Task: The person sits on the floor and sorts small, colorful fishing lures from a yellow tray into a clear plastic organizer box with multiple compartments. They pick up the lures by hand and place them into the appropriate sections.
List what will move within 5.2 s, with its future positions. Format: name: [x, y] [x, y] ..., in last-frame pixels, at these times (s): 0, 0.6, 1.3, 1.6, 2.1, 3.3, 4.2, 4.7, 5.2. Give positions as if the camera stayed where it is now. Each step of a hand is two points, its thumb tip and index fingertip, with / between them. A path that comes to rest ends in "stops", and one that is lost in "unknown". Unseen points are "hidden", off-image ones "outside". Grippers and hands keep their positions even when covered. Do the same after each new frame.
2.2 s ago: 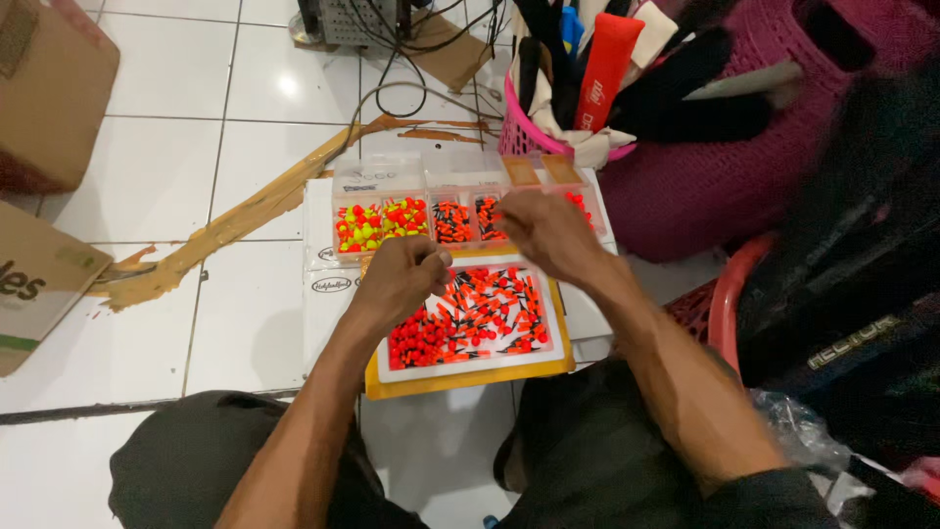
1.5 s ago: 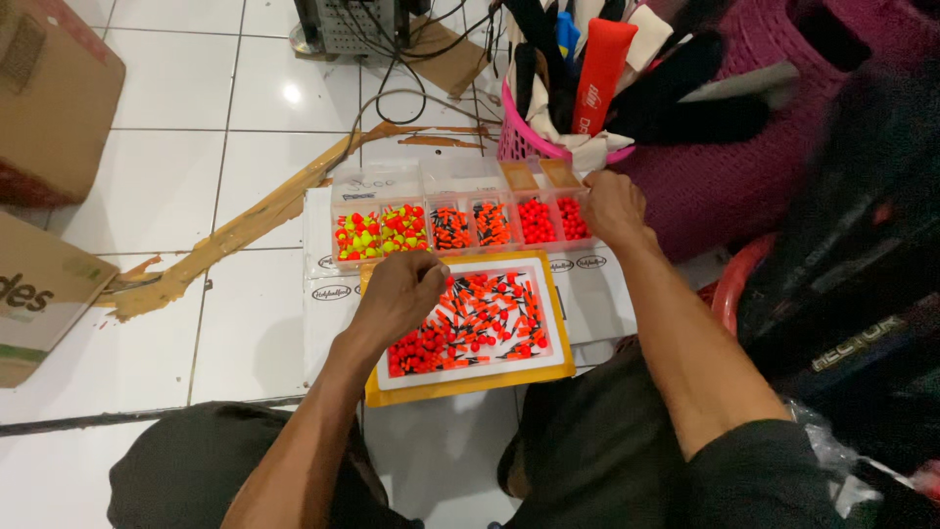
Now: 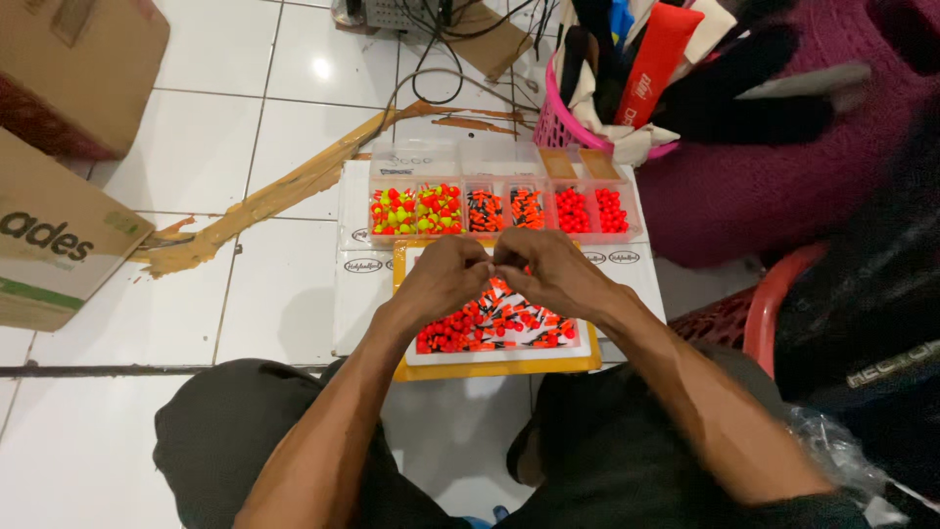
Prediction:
left hand: [488, 269]/[490, 277] [470, 233]/[475, 235] [464, 236]/[469, 241] [468, 239]/[472, 246] [467, 245]/[472, 258] [471, 254]/[473, 260] [481, 270]/[482, 272] [495, 281]/[496, 286] [483, 257]/[486, 266]
right hand: [502, 269]/[493, 269] [608, 196]/[605, 197] [483, 273]/[483, 273] [476, 274]/[471, 266] [483, 270]/[481, 259] [583, 198]/[584, 197] [516, 290]/[514, 295] [506, 266]/[495, 261] [548, 211]/[545, 209]

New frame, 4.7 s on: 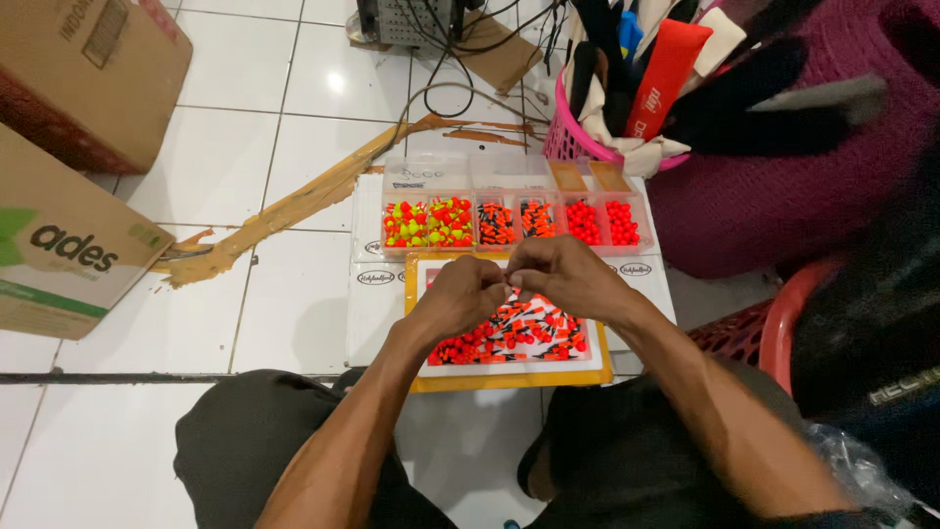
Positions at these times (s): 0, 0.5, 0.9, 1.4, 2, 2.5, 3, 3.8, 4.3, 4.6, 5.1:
left hand: [505, 293]/[505, 298] [492, 270]/[495, 278] [486, 272]/[486, 280] [484, 268]/[485, 279] [487, 270]/[488, 279] [486, 283]/[491, 285] [499, 269]/[504, 276] [492, 268]/[493, 276] [492, 276]/[492, 282] [493, 296]/[496, 306] [496, 293]/[499, 300]
right hand: [515, 279]/[504, 274] [557, 223]/[554, 221] [538, 223]/[548, 225] [509, 302]/[504, 302] [511, 307]/[504, 304] [525, 294]/[509, 275] [525, 273]/[517, 273] [528, 284]/[520, 280] [519, 314]/[514, 312] [520, 296]/[517, 300] [518, 286]/[515, 293]

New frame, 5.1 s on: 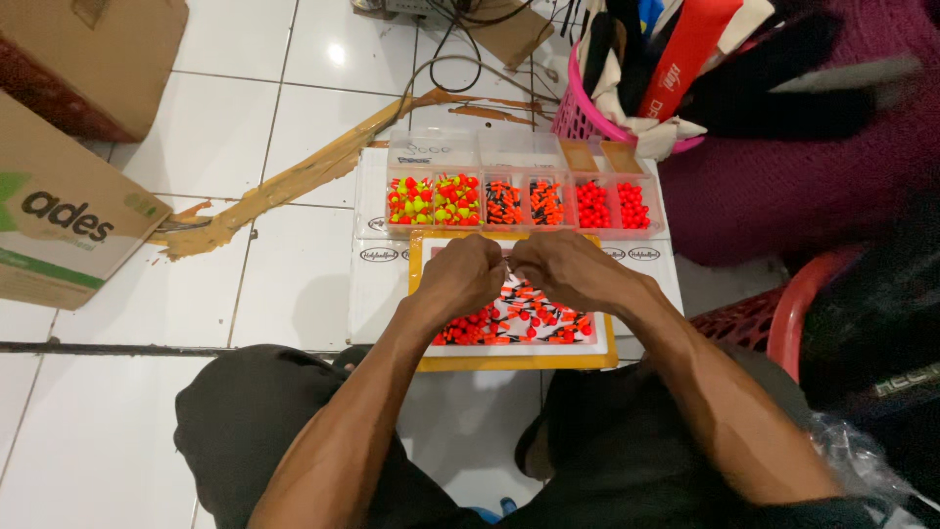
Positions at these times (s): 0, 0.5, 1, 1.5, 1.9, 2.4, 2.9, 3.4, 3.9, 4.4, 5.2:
small orange and black lure: hidden hidden hidden hidden hidden hidden hidden [504, 227] [514, 235] [563, 199] hidden
left hand: [502, 274]/[504, 281] [488, 257]/[488, 268] [492, 253]/[490, 264] [503, 274]/[506, 280] [493, 254]/[497, 261] [491, 248]/[491, 258] [490, 248]/[490, 259] [499, 262]/[500, 264] [506, 252]/[510, 258] [505, 248]/[505, 254] [506, 254]/[502, 259]
right hand: [525, 268]/[521, 275] [556, 206]/[560, 204] [527, 300]/[519, 292] [528, 275]/[522, 280] [562, 218]/[565, 219] [557, 201]/[561, 202] [517, 294]/[516, 294] [523, 244]/[507, 234] [530, 241]/[517, 234] [569, 205]/[565, 204] [578, 309]/[574, 305]

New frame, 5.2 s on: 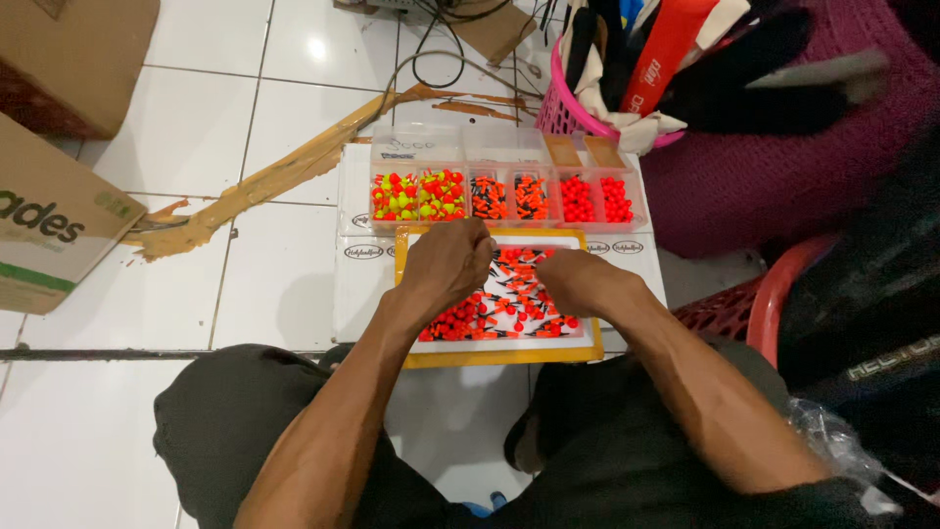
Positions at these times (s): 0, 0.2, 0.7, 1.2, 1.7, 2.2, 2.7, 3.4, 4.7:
small orange and black lure: hidden hidden hidden hidden hidden hidden hidden [504, 237] [533, 183]
left hand: [492, 248]/[488, 254] [489, 247]/[485, 254] [489, 253]/[485, 258] [489, 252]/[484, 258] [489, 252]/[483, 258] [490, 252]/[487, 259] [489, 254]/[486, 260] [497, 254]/[499, 262] [489, 231]/[491, 231]
right hand: [564, 302]/[559, 298] [547, 310]/[547, 314] [558, 319]/[552, 317] [544, 300]/[539, 307] [555, 297]/[540, 289] [538, 285]/[525, 283] [535, 290]/[523, 287] [516, 259]/[500, 240] [532, 188]/[539, 192]

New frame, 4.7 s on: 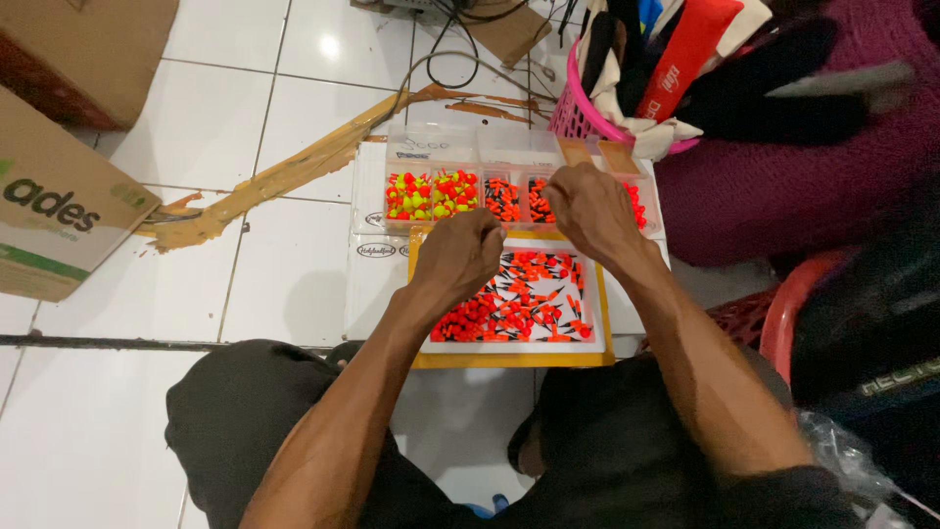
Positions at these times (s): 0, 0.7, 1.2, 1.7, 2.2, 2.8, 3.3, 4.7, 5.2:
small orange and black lure: hidden hidden hidden [518, 250] [562, 193] hidden hidden hidden hidden
left hand: [502, 233]/[503, 233] [503, 237]/[499, 242] [504, 257]/[504, 259] [511, 255]/[509, 259] [498, 249]/[493, 259] stops
right hand: [546, 192]/[553, 196] [534, 286]/[519, 271] [540, 267]/[529, 267] [532, 255]/[529, 259] [565, 200]/[562, 202] [531, 272]/[527, 270] [524, 278]/[518, 273] [554, 220]/[558, 222] [526, 271]/[513, 268]

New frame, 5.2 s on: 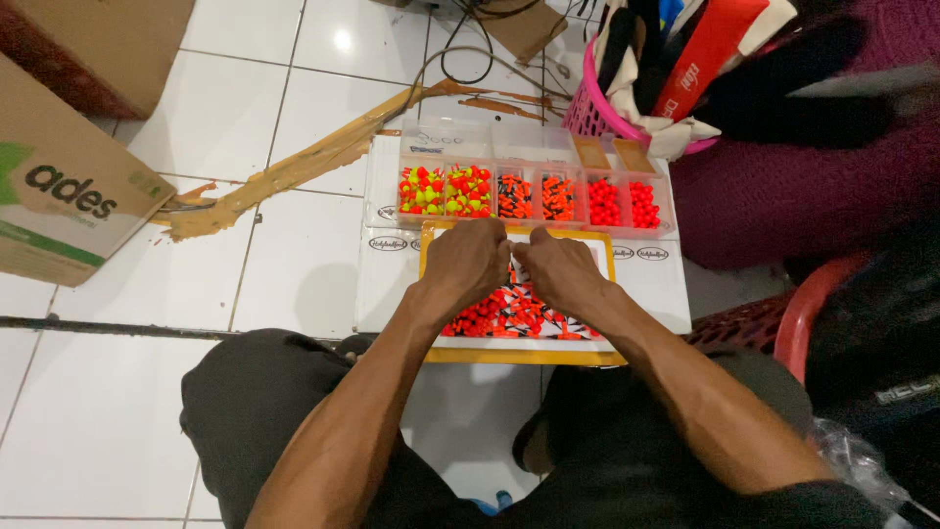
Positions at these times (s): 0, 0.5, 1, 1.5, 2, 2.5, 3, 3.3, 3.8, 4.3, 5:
small orange and black lure: hidden hidden hidden hidden hidden hidden hidden hidden [532, 234] [578, 188] hidden
left hand: [508, 247]/[502, 253] [509, 250]/[503, 254] [508, 257]/[506, 259] [510, 235]/[506, 225] [516, 245]/[507, 243] [512, 245]/[505, 245] [509, 253]/[497, 264] [515, 256]/[505, 267] [521, 246]/[528, 245] [525, 232]/[525, 236] [504, 216]/[502, 224]
right hand: [536, 269]/[523, 266] [536, 269]/[522, 267] [519, 268]/[515, 263] [579, 194]/[584, 193] [574, 206]/[584, 202] [570, 220]/[576, 225] [521, 285]/[517, 275] [524, 291]/[519, 290] [554, 238]/[538, 235] [584, 204]/[580, 202] [514, 287]/[514, 290]

